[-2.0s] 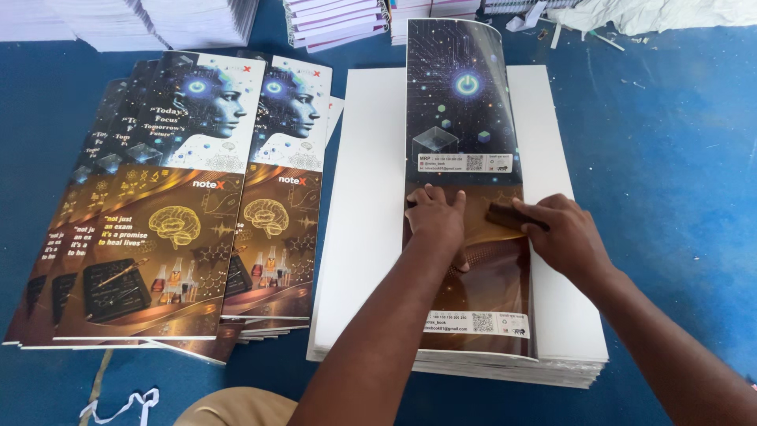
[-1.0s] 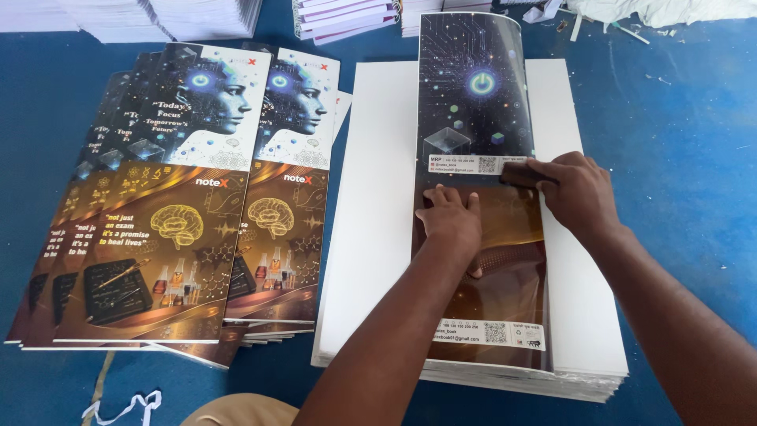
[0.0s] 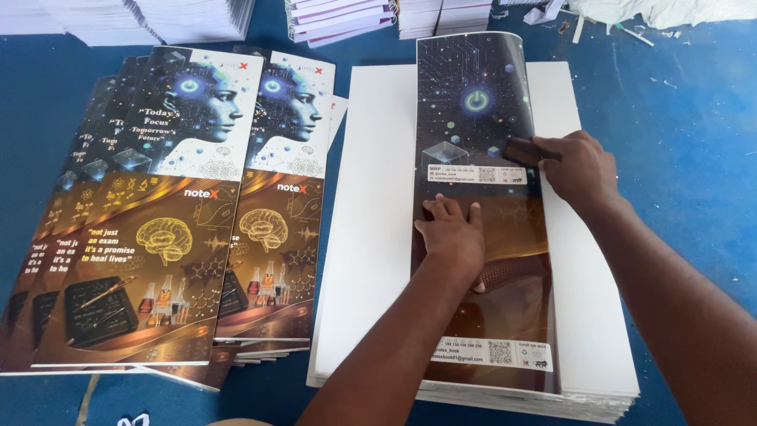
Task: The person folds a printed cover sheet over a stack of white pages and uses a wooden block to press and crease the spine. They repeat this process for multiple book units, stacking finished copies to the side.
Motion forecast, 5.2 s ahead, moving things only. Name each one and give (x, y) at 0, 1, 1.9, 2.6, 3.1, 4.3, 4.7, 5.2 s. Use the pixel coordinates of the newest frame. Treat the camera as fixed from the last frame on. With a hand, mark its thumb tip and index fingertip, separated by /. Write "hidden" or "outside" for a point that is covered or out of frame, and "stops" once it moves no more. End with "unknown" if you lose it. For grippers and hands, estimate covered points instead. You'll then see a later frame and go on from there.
dark wooden block: (532, 154) (537, 120) (540, 97) (539, 81) (536, 75) (528, 104) (527, 114) (525, 129)
right hand: (544, 162)/(538, 139) (543, 130)/(544, 108) (545, 111)/(548, 87) (546, 96)/(550, 73) (541, 87)/(546, 66) (536, 113)/(536, 92) (535, 124)/(534, 104) (535, 142)/(531, 123)

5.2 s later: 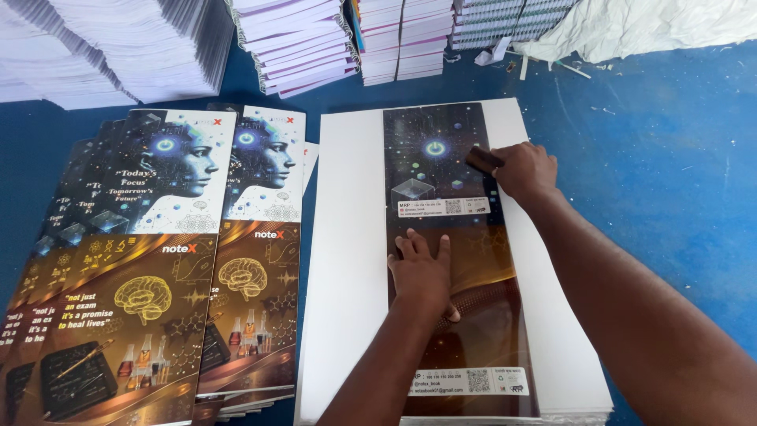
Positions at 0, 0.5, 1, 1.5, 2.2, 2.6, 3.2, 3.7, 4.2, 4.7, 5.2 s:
dark wooden block: (487, 162) (488, 174) (490, 189) (493, 199) (496, 215) (496, 224) (501, 240) (506, 254) (509, 263) (511, 278) (513, 295)
right hand: (498, 173)/(492, 156) (497, 184)/(495, 162) (502, 198)/(498, 177) (504, 208)/(496, 186) (511, 223)/(500, 201) (511, 233)/(500, 209) (513, 248)/(504, 222) (520, 260)/(508, 236) (522, 269)/(509, 244) (524, 285)/(508, 260) (526, 302)/(511, 278)

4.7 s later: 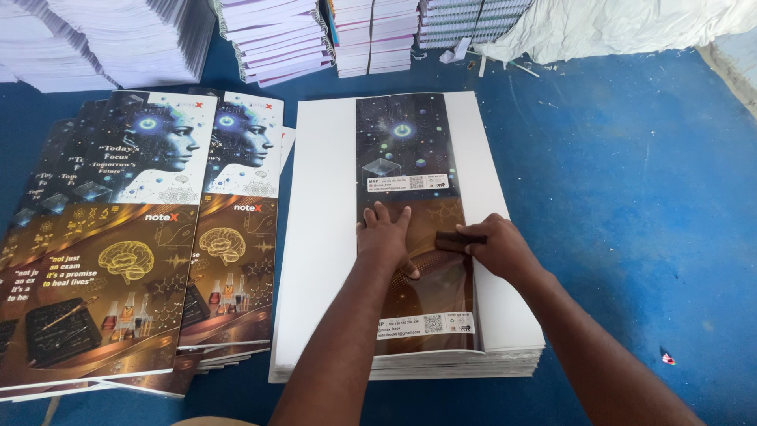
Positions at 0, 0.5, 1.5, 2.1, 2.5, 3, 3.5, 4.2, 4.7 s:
dark wooden block: (460, 243) (461, 257) (464, 288) (468, 307) (470, 327) (475, 347) (475, 337) (541, 246) (530, 250)
right hand: (471, 248)/(458, 227) (472, 262)/(460, 242) (474, 291)/(457, 275) (473, 308)/(459, 297) (473, 319)/(463, 313) (475, 339)/(468, 338) (491, 329)/(480, 322) (545, 238)/(547, 231) (545, 238)/(551, 223)

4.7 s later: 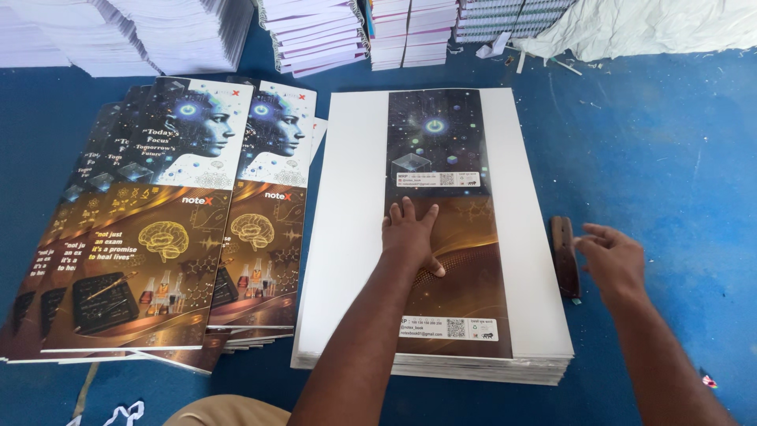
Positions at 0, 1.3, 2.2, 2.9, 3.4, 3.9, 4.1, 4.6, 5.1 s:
printed notebook cover sheet: (441, 198) (439, 196) (441, 186) (397, 189) (338, 182) (283, 172) (241, 163) (197, 177) (199, 179)
left hand: (440, 278)/(435, 202) (441, 277)/(429, 206) (521, 298)/(470, 229) (428, 270)/(412, 216) (321, 259)/(310, 195) (241, 252)/(235, 184) (204, 245)/(200, 177) (144, 254)/(151, 214) (147, 266)/(139, 233)
right hand: (579, 243)/(587, 227) (492, 249)/(506, 233) (493, 229)/(489, 222) (465, 245)/(464, 240) (455, 261)/(460, 253) stops

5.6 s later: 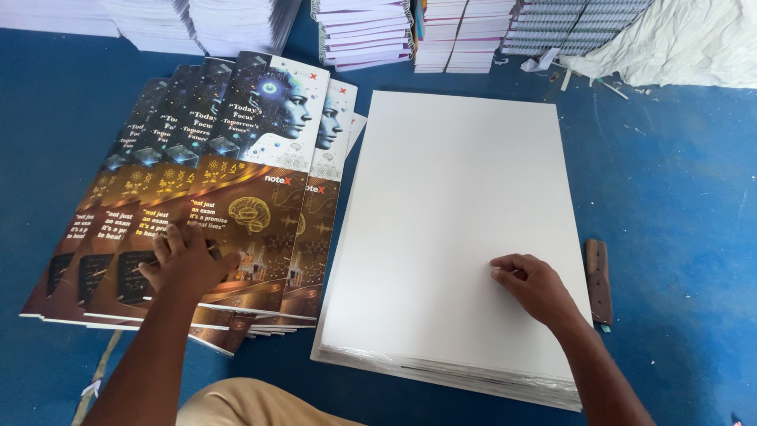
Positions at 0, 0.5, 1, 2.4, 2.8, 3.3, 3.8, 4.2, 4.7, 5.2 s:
printed notebook cover sheet: (253, 166) (258, 163) (302, 164) stops
printed notebook cover sheet: (459, 220) (459, 220) (459, 220) (469, 212) (471, 213) (475, 212) (476, 217) (484, 215) (492, 216) (507, 218)
left hand: (240, 256)/(193, 224) (247, 241)/(193, 215) (311, 225)/(270, 190) (399, 263)/(381, 231) (399, 263)/(380, 231) (379, 241)/(366, 221) (358, 240)/(345, 228) (367, 249)/(357, 230) (373, 248)/(364, 228) (385, 248)/(377, 228)
right hand: (495, 274)/(497, 268) (496, 274)/(497, 267) (496, 273)/(498, 267) (531, 262)/(586, 240) (541, 268)/(595, 250) (585, 248)/(599, 243) (592, 252)/(599, 246) (604, 251)/(610, 242) (615, 252)/(621, 242) (631, 242)/(642, 230)

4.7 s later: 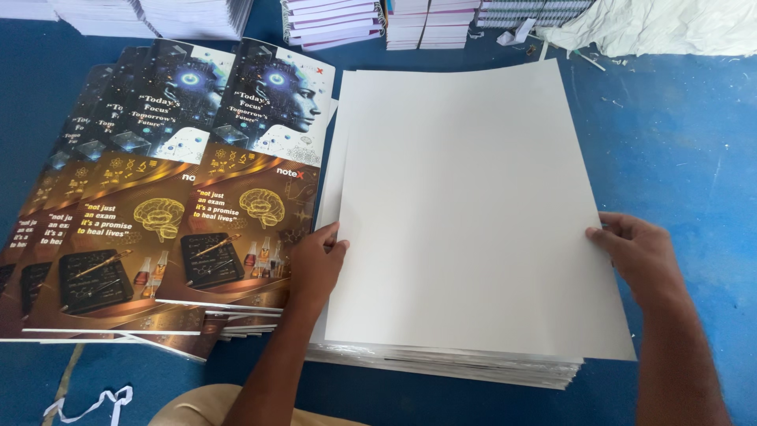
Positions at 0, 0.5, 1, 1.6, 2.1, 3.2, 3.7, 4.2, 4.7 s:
printed notebook cover sheet: (468, 202) (484, 204) (490, 203) (494, 202) (494, 201) (494, 197) (486, 195) (471, 195) (461, 193)
left hand: (347, 242)/(336, 221) (359, 242)/(350, 221) (369, 244)/(359, 223) (383, 244)/(373, 222) (391, 249)/(381, 228) stops
right hand: (592, 233)/(597, 223) (607, 222)/(617, 210) (598, 216)/(610, 202) (571, 208)/(590, 188) (547, 207)/(568, 184) (496, 223)/(530, 177) (467, 233)/(511, 175) (442, 235)/(483, 177) (425, 235)/(466, 178)

